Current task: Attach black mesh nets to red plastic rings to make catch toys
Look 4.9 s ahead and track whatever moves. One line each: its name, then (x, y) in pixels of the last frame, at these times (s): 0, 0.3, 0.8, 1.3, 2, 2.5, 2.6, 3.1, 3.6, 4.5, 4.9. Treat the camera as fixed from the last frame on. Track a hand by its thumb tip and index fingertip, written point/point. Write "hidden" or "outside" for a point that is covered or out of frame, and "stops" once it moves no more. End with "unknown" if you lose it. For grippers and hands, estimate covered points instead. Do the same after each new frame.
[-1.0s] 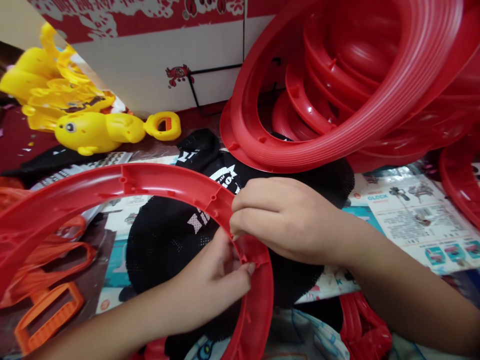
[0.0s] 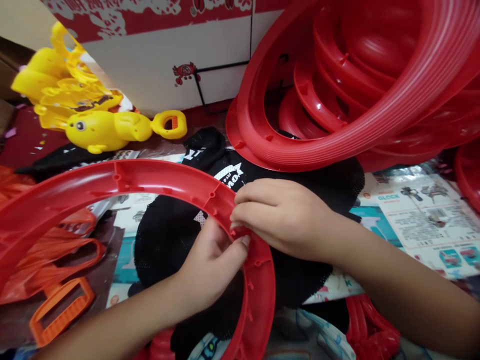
red plastic ring: (131, 275) (135, 273) (143, 272) (147, 274) (153, 271) (137, 280) (136, 282) (147, 271) (146, 283) (143, 284) (150, 282)
left hand: (251, 232)/(243, 223) (261, 241)/(255, 229) (265, 275)/(267, 266) (274, 282)/(274, 268) (261, 246)/(264, 235) (264, 257)/(256, 242) (266, 268)/(259, 249) (271, 300)/(265, 282) (281, 298)/(276, 258) (268, 298)/(272, 265) (280, 282)/(280, 254)
right hand: (240, 216)/(241, 223) (243, 213)/(255, 217) (249, 223)/(243, 234) (253, 221)/(251, 232) (251, 224)/(253, 231) (257, 215)/(255, 223) (256, 218)/(253, 227) (252, 232)/(255, 240) (255, 230)/(258, 236) (252, 231)/(263, 238) (252, 232)/(268, 234)

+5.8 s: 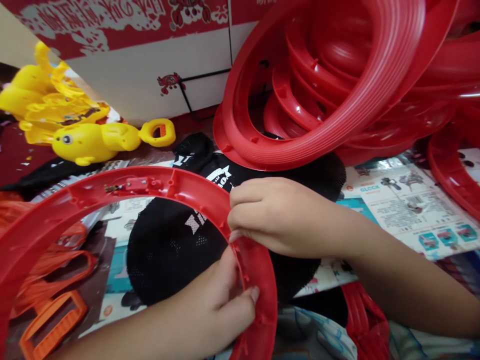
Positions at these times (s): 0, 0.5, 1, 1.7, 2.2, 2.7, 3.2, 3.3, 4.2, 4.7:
red plastic ring: (132, 280) (134, 282) (128, 285) (138, 278) (132, 274) (127, 279) (114, 284) (111, 282) (119, 282) (120, 281)
left hand: (259, 282)/(265, 258) (252, 262)/(257, 237) (254, 257)/(245, 240) (257, 262)/(253, 239) (250, 254)/(250, 239) (254, 257)/(248, 241) (251, 262)/(247, 233) (250, 260)/(245, 235) (253, 262)/(243, 236) (249, 259)/(244, 231)
right hand: (233, 221)/(239, 230) (235, 225)/(237, 230) (228, 241)/(239, 242) (236, 246)/(247, 246) (233, 232)/(244, 235) (230, 236)/(249, 235) (230, 247)/(243, 262) (229, 245)/(244, 256) (238, 250)/(252, 262) (235, 243)/(248, 255)

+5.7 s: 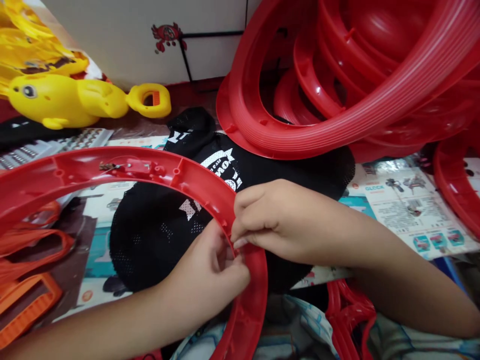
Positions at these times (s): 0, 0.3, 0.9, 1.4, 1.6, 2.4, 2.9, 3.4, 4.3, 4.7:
red plastic ring: (121, 268) (123, 270) (132, 266) (129, 272) (128, 270) (126, 266) (125, 263) (119, 262) (119, 265) (118, 270)
left hand: (247, 260)/(247, 236) (248, 256)/(248, 230) (253, 258)/(253, 235) (262, 262)/(257, 238) (260, 246)/(249, 217) (257, 278)/(265, 258) (250, 238)/(244, 218) (249, 281)/(256, 257) (257, 243)/(245, 225) (257, 255)/(250, 232)
right hand: (240, 234)/(234, 250) (239, 226)/(242, 237) (241, 222)/(245, 231) (237, 211)/(234, 221) (234, 208)/(236, 215) (243, 211)/(240, 221) (237, 210)/(239, 213) (240, 220)/(242, 231) (238, 220)/(248, 230) (236, 237)/(246, 241)

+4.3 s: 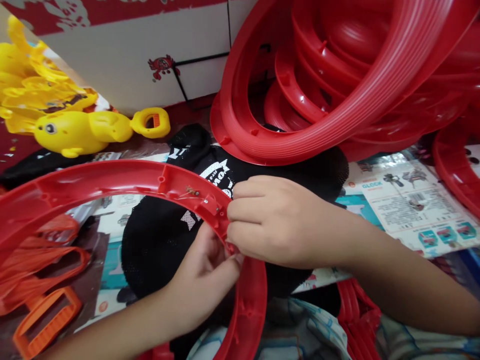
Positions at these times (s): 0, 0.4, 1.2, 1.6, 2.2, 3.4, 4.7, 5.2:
red plastic ring: (123, 274) (123, 279) (123, 282) (124, 281) (118, 281) (105, 277) (108, 268) outside
left hand: (251, 248)/(239, 231) (251, 260)/(243, 238) (243, 253)/(235, 223) (245, 269)/(247, 237) (237, 237)/(241, 219) (243, 254)/(241, 216) (229, 226)/(217, 198) (207, 198)/(194, 172)
right hand: (229, 227)/(240, 236) (228, 244)/(240, 246) (232, 218)/(237, 229) (227, 214)/(228, 226) (227, 220)/(239, 229) (232, 213)/(231, 221) (233, 236)/(210, 225) unknown

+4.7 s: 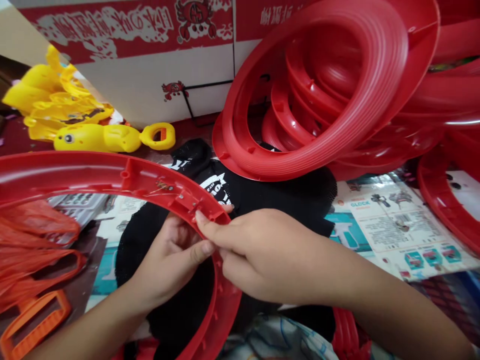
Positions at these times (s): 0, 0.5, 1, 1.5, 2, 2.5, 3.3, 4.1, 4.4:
red plastic ring: (107, 268) (82, 283) (38, 277) (18, 277) (122, 269) (174, 266) (230, 263) (219, 270) (219, 270)
black mesh net with white logo: (211, 248) (211, 248) (211, 248) (201, 261) (344, 142) (403, 130) (315, 162) (210, 243) (180, 233)
left hand: (218, 236)/(210, 210) (199, 209)/(191, 184) (142, 173)/(144, 152) (54, 136)/(15, 124) unknown

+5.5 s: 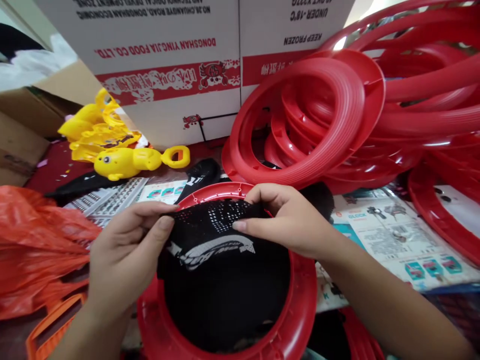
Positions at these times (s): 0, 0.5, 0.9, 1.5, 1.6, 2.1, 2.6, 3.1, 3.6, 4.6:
black mesh net with white logo: (217, 255) (192, 326) hidden (223, 265) (221, 263) (211, 263) (212, 263) (213, 263) (214, 264) (217, 266)
left hand: (178, 209)/(175, 202) (150, 333)/(183, 273) unknown
right hand: (230, 225)/(244, 212) (197, 322)/(225, 338) unknown

